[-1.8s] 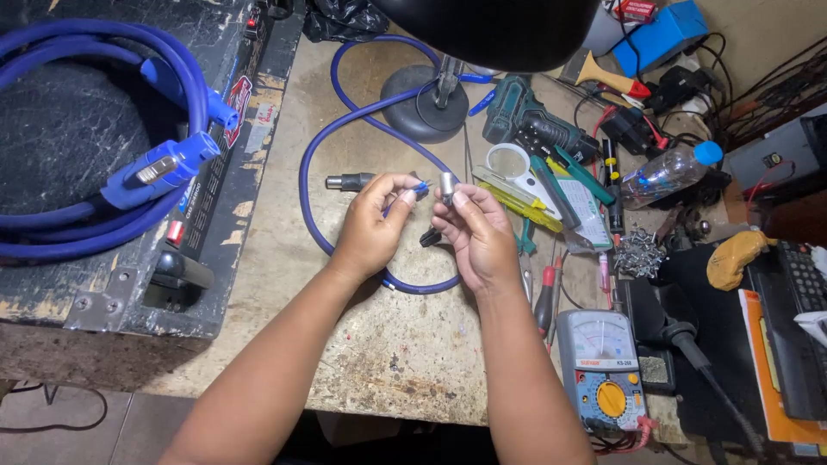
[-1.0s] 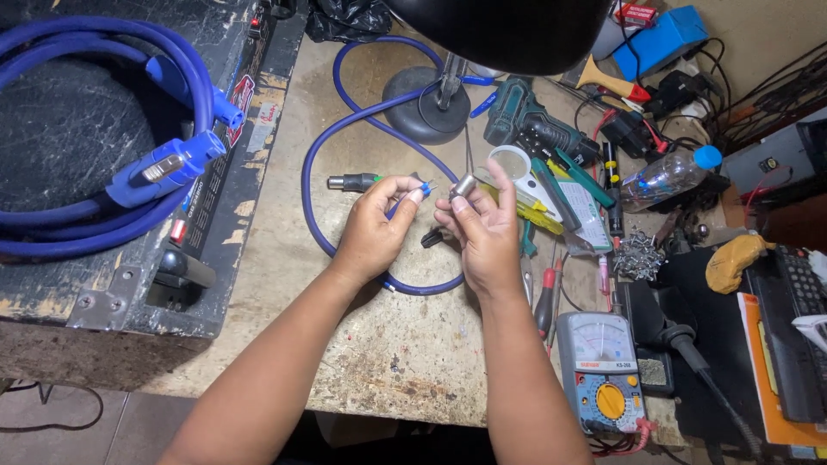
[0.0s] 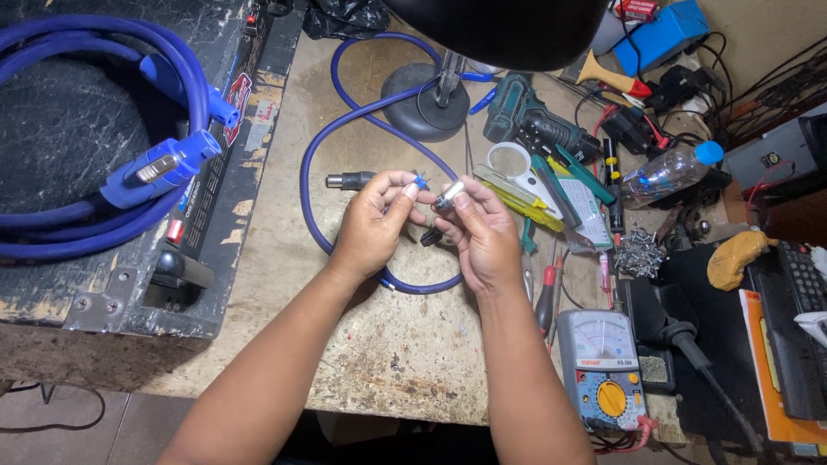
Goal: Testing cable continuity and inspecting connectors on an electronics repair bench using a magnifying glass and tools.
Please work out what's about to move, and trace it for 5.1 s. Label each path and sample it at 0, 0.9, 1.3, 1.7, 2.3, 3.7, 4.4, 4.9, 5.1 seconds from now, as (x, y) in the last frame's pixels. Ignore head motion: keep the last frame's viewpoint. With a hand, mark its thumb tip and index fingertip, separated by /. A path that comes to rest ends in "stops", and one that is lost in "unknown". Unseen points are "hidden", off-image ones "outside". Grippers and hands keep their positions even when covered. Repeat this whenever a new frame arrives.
silver metal connector insert: (450, 195) (456, 195) (460, 197) (461, 194) (453, 194) (429, 203) (414, 210) (402, 215) (409, 208)
left hand: (414, 187)/(420, 180) (426, 194)/(427, 186) (430, 207)/(431, 198) (429, 212)/(427, 203) (423, 206)/(426, 198) (406, 193)/(408, 192) (400, 200)/(403, 196) (380, 210)/(382, 202) (386, 211)/(387, 202)
right hand: (463, 197)/(464, 182) (466, 194)/(458, 188) (469, 195)/(459, 192) (475, 196)/(473, 186) (464, 197)/(470, 189) (430, 213)/(437, 194) (406, 218)/(417, 205) (400, 227)/(408, 210) (406, 219)/(415, 203)

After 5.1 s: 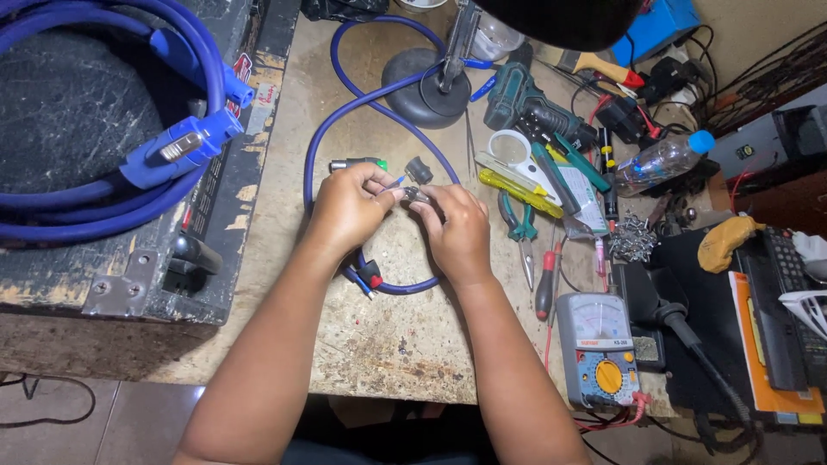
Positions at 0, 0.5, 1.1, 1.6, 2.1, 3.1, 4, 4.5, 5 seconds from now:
screwdriver with red and black handle: (548, 264) (548, 264) (548, 264) (548, 264) (556, 278) (575, 313) (511, 312) stops
left hand: (393, 198)/(393, 189) (400, 186)/(403, 179) (411, 188)/(413, 185) (396, 174)/(391, 169) (421, 175)/(420, 171) (411, 176)/(422, 174) (417, 183)/(435, 180) stops
right hand: (413, 205)/(421, 190) (420, 204)/(430, 188) (421, 208)/(426, 192) (406, 219)/(417, 206) (469, 227)/(487, 194) (582, 337)/(587, 301) (510, 326)/(515, 304) stops

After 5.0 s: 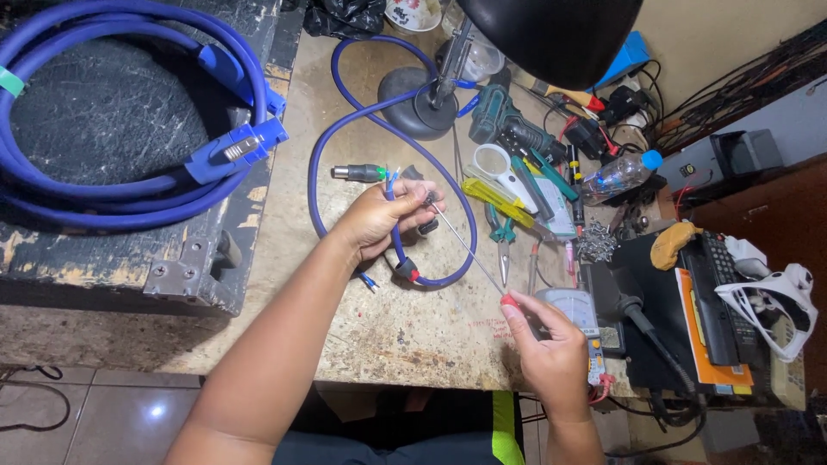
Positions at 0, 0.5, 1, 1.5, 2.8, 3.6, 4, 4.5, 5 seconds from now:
screwdriver with red and black handle: (508, 300) (507, 293) (510, 292) (488, 266) stops
right hand: (506, 311)/(509, 294) (506, 303)/(505, 285) (510, 302)/(509, 285) (493, 272)/(488, 268) (493, 275)/(491, 266) (496, 273)/(492, 267) (500, 272)/(496, 266) (499, 274)/(492, 269) (495, 268)/(492, 263)

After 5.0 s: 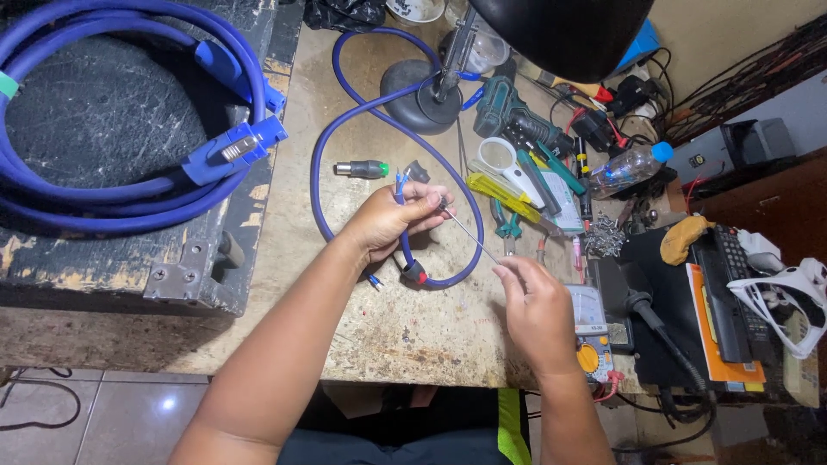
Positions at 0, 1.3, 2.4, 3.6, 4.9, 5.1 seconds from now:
thin purple cable: (367, 106) (375, 101) (398, 108) (395, 109) (387, 109) (384, 109)
silver metal connector insert: (441, 201) (440, 187) (468, 182) (463, 187) (455, 187) (453, 189)
left hand: (442, 193)/(447, 189) (429, 176)/(419, 181) (442, 180)/(437, 177) stops
right hand: (499, 266)/(497, 261) (440, 197)/(439, 179) (469, 192)/(473, 171) (464, 194)/(466, 176) (459, 193)/(462, 175) (455, 197)/(459, 178)

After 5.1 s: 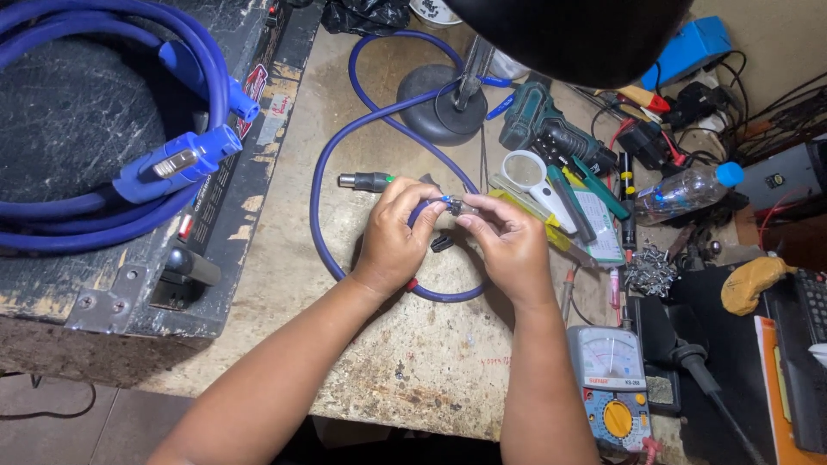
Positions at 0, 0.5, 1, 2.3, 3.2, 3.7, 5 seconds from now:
thin purple cable: (380, 114) (381, 109) (382, 108) (383, 102) (386, 112) (365, 143) (400, 132)
silver metal connector insert: (459, 207) (447, 207) (446, 205) (462, 212) (411, 233) hidden (411, 247)
screwdriver with red and black handle: hidden hidden hidden hidden (500, 283) (491, 299) (491, 369)
left hand: (441, 200)/(440, 196) (429, 195)/(432, 196) (428, 197)/(430, 200) (454, 214)/(458, 211) (401, 219)/(406, 213) (416, 245)/(411, 251) (421, 241)/(423, 234)
right hand: (461, 216)/(467, 195) (448, 215)/(448, 200) (446, 212)/(451, 198) (459, 219)/(467, 203) (399, 240)/(407, 225) (495, 331)/(514, 304) (502, 388)/(501, 371)

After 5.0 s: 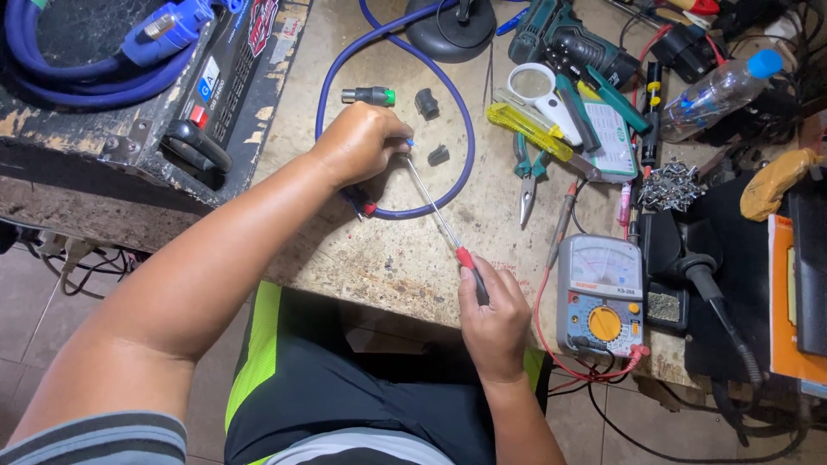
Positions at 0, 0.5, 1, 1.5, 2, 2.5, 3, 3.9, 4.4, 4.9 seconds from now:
thin purple cable: (382, 32) (382, 31) (381, 30) (378, 31) (378, 32) (377, 31) (380, 31) (365, 30) stops
right hand: (469, 270)/(470, 256) (469, 271)/(473, 256) (467, 275)/(473, 256) (469, 273)/(473, 255) (468, 273)/(472, 254) (467, 273)/(473, 254) (463, 263)/(475, 253) (455, 255)/(468, 242) (450, 247)/(463, 230) (453, 246)/(463, 224)

